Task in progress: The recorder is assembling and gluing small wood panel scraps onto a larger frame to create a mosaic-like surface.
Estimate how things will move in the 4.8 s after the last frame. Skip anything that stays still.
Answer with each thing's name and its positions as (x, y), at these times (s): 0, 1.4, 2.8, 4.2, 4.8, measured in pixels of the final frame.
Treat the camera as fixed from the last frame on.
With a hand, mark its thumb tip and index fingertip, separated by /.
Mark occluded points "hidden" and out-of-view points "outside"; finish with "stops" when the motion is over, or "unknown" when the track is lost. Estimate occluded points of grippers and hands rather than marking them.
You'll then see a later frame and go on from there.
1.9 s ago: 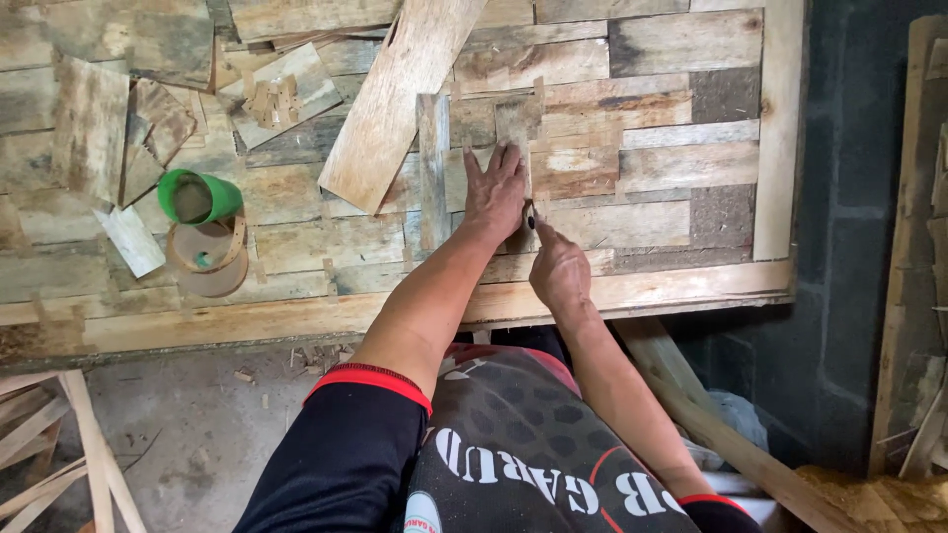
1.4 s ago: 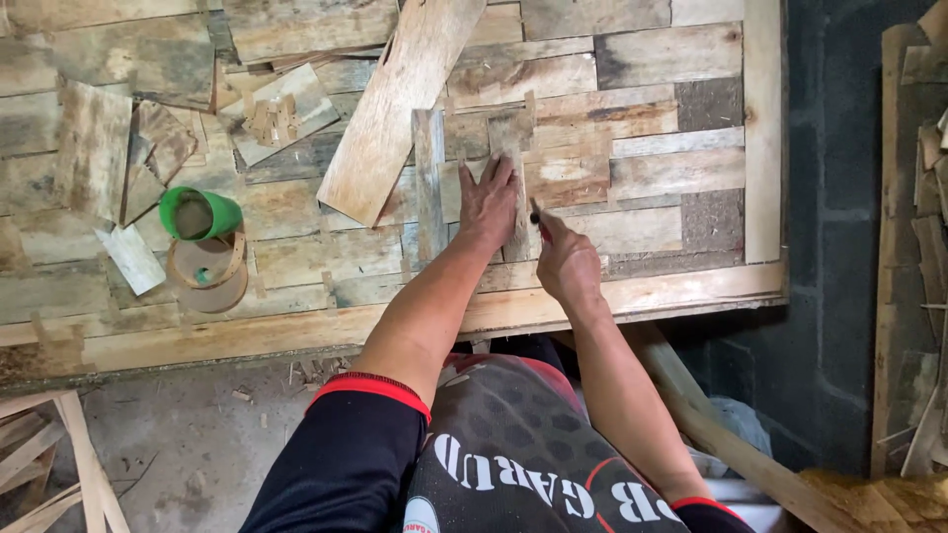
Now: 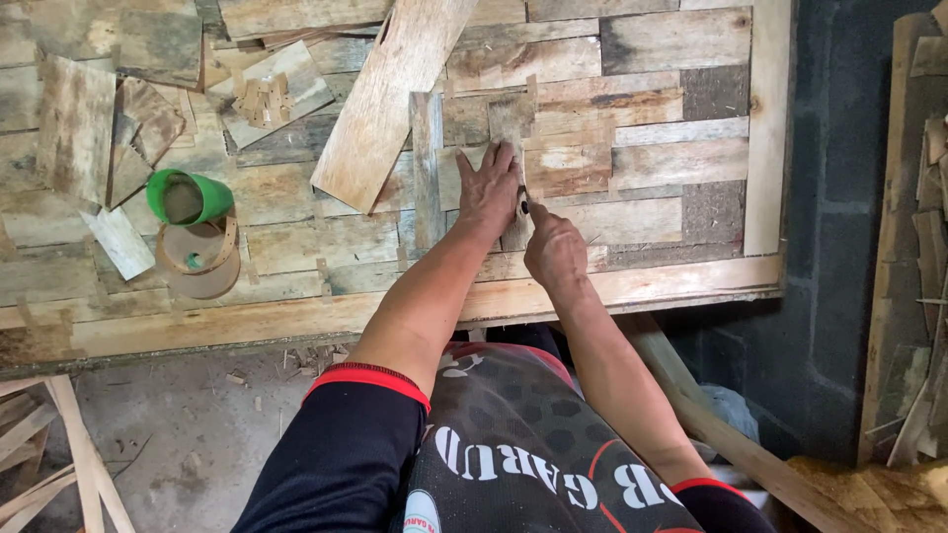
red utility knife: (526, 210) (553, 193) (525, 221) hidden hidden
narrow gray-brown wood strip: (508, 170) (515, 175) (508, 178) (479, 262) (479, 262)
pale rectangular veneer piece: (468, 178) (469, 181) (464, 184) (447, 203) (423, 234)
left hand: (504, 186)/(509, 170) (504, 199)/(513, 168) (504, 194)/(509, 164) (462, 240)/(455, 170) (443, 263)/(442, 212)
right hand: (545, 231)/(535, 206) (546, 211)/(543, 180) (542, 242)/(535, 220) (546, 196)/(555, 187) (531, 161)/(539, 149)

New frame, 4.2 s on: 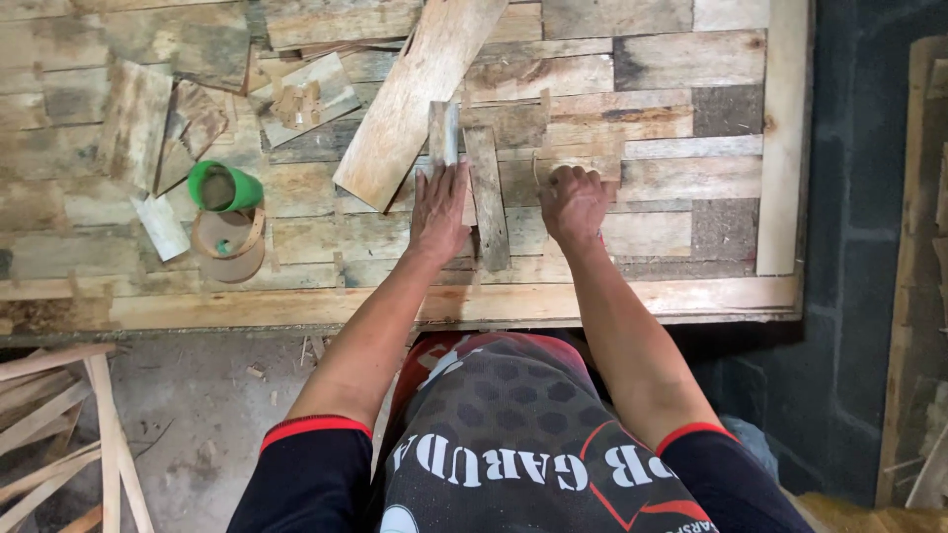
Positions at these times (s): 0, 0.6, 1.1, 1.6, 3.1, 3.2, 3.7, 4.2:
pale rectangular veneer piece: (452, 190) (426, 215) (409, 226) (440, 210) (433, 201) (433, 201) (416, 198) (425, 201)
left hand: (464, 227)/(460, 157) (444, 246)/(445, 193) (418, 269)/(396, 205) (443, 251)/(411, 173) (443, 243)/(393, 167) (444, 244)/(391, 168) (448, 235)/(361, 168) (420, 187)/(388, 179)
right hand: (547, 190)/(555, 182) (534, 158)/(543, 148) (587, 152)/(595, 148) (584, 168)/(590, 163) (580, 159)/(585, 152) (582, 160)/(583, 155) (577, 170)/(575, 162) (512, 227)/(509, 206)

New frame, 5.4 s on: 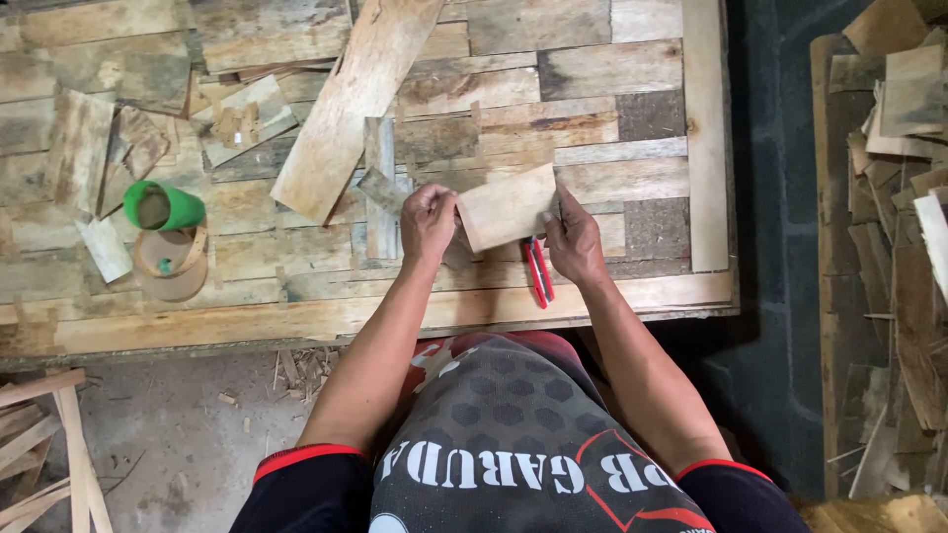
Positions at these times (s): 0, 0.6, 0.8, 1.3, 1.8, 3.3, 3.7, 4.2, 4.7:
red utility knife: (538, 269) (538, 269) (538, 269) (538, 269) (538, 269) (586, 246) (628, 243) (718, 284) (702, 314)
narrow gray-brown wood strip: (393, 197) (431, 210) (432, 208) (430, 208) (429, 207) (566, 174) (641, 161) (744, 203) (712, 235)
pale rectangular veneer piece: (508, 207) (689, 119) (683, 118) (679, 115) (681, 120) (719, 114) (719, 114) (717, 110) (676, 125)
left hand: (449, 192)/(454, 199) (460, 219)/(444, 213) (459, 231)/(433, 221) (463, 236)/(429, 225) (463, 234)/(431, 228) (558, 197)/(546, 197) (634, 191)/(625, 188) (657, 157)/(668, 118) (656, 180)/(670, 137)
right hand: (546, 214)/(551, 177) (711, 137)/(723, 126) (704, 138)/(714, 129) (695, 143)/(708, 129) (694, 146)/(712, 131) (587, 246)/(609, 225) (631, 237)/(648, 232) (710, 263)/(726, 264) (690, 294)/(705, 295)

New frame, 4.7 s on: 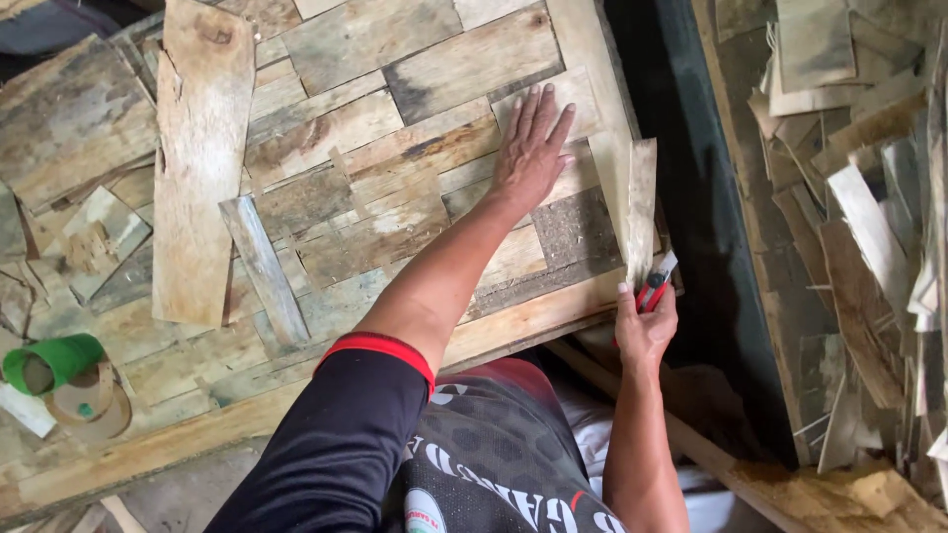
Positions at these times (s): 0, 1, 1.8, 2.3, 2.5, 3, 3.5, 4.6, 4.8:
red utility knife: (655, 284) (629, 271) (591, 182) (591, 179) (586, 177) (581, 173) (594, 188) (576, 196) (576, 196)
narrow gray-brown wood strip: (640, 212) (607, 192) (563, 103) (561, 106) (553, 106) (547, 100) stops
pale rectangular veneer piece: (550, 114) (532, 113) (523, 121) (524, 122) (526, 123) (526, 122) (528, 119) (536, 116) (536, 115)
left hand: (567, 156)/(569, 100) (552, 154)/(556, 104) (547, 150)/(537, 105) (532, 146)/(533, 103) (528, 140)/(531, 103) (523, 137)/(535, 93) (522, 135)/(533, 88) (529, 130)/(536, 84) (529, 132)/(537, 85)
right hand: (625, 283)/(644, 278) (599, 267)/(619, 266) (562, 187)/(596, 163) (564, 184)/(600, 160) (558, 183)/(597, 157) (555, 181)/(591, 156) (561, 189)/(597, 178) (560, 196)/(589, 174) (559, 197)/(588, 176)

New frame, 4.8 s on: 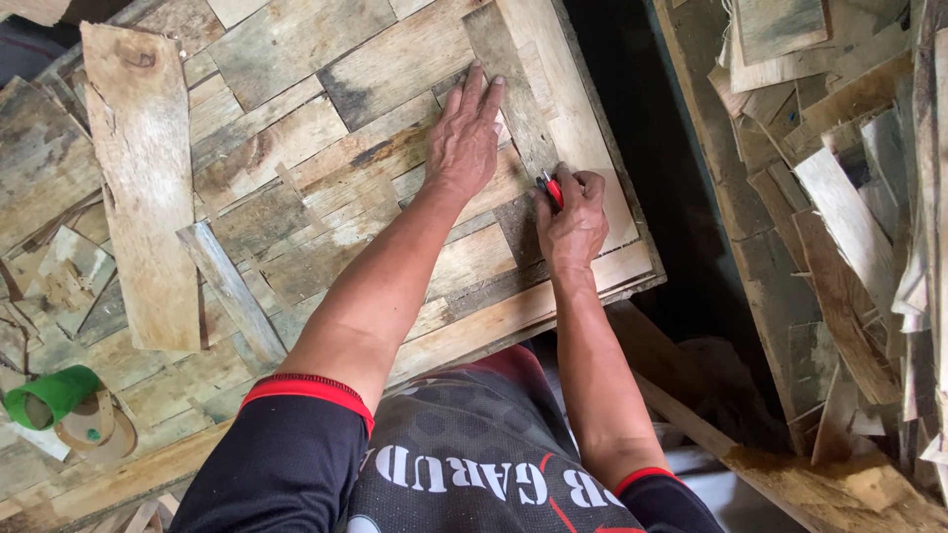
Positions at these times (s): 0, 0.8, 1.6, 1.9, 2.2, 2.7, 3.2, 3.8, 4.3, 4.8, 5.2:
red utility knife: (552, 190) (553, 191) (553, 191) (555, 189) (554, 189) (552, 193) (576, 139) (535, 99) (531, 103) (546, 134) (554, 149)
narrow gray-brown wood strip: (510, 92) (510, 93) (511, 94) (512, 92) (512, 93) (511, 96) (512, 107) stops
left hand: (495, 128)/(496, 77) (494, 130)/(495, 78) (494, 129)/(497, 76) (496, 129)/(497, 76) (496, 129)/(498, 76) (502, 127)/(498, 78) (521, 141)/(505, 92) (491, 141)/(515, 89) (506, 139)/(517, 95) (497, 139)/(514, 92) (519, 141)/(516, 87)
right hand: (533, 195)/(561, 169) (537, 196)/(563, 167) (536, 195)/(563, 167) (536, 195)/(563, 169) (537, 194)/(562, 166) (540, 198)/(561, 167) (572, 161)/(582, 132) (556, 120)/(546, 85) (551, 123)/(536, 95) (575, 151)/(553, 124) (583, 175)/(560, 139)

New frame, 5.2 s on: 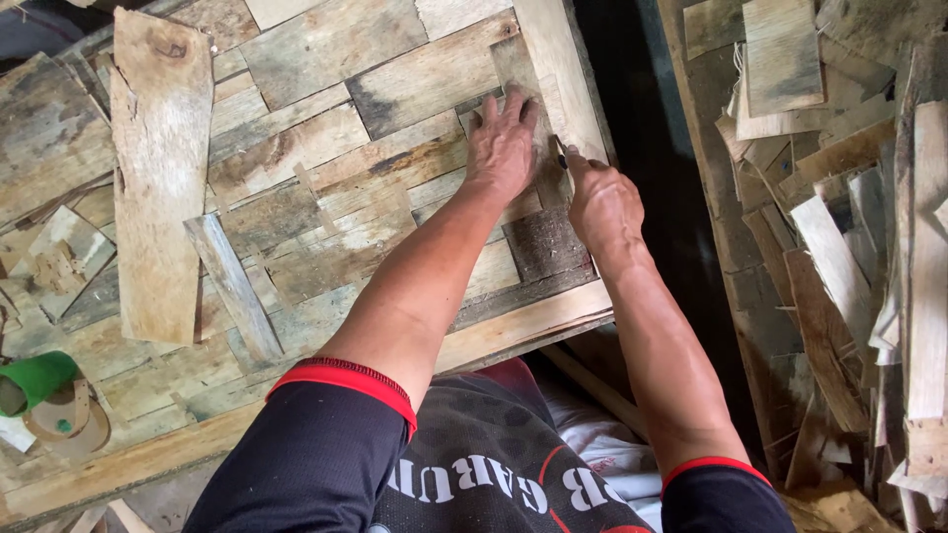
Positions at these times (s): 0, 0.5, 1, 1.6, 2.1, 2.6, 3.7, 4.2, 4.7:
red utility knife: (564, 160) (570, 170) (587, 179) (625, 212) (609, 255) (592, 245) (349, 220) (340, 219) (348, 207)
narrow gray-brown wood strip: (532, 123) (535, 123) (535, 118) (582, 133) (586, 170) (567, 159) (536, 159) stops
pale rectangular veneer piece: hidden hidden hidden (518, 123) (418, 142) (363, 232) (331, 218) (327, 217) (319, 223)
left hand: (528, 151)/(530, 100) (531, 147)/(533, 97) (525, 144)/(532, 93) (510, 164)/(498, 74) (413, 188)/(372, 113) (367, 269)/(322, 208) (349, 240)/(354, 214) (343, 241)/(349, 213) (341, 239)/(338, 214)
right hand: (591, 187)/(571, 152) (597, 198)/(579, 161) (565, 199)/(589, 167) (598, 207)/(604, 205) (590, 241)/(599, 238) (576, 233)/(592, 224) (368, 242)/(353, 208) (359, 241)/(343, 208) (376, 233)/(357, 198)

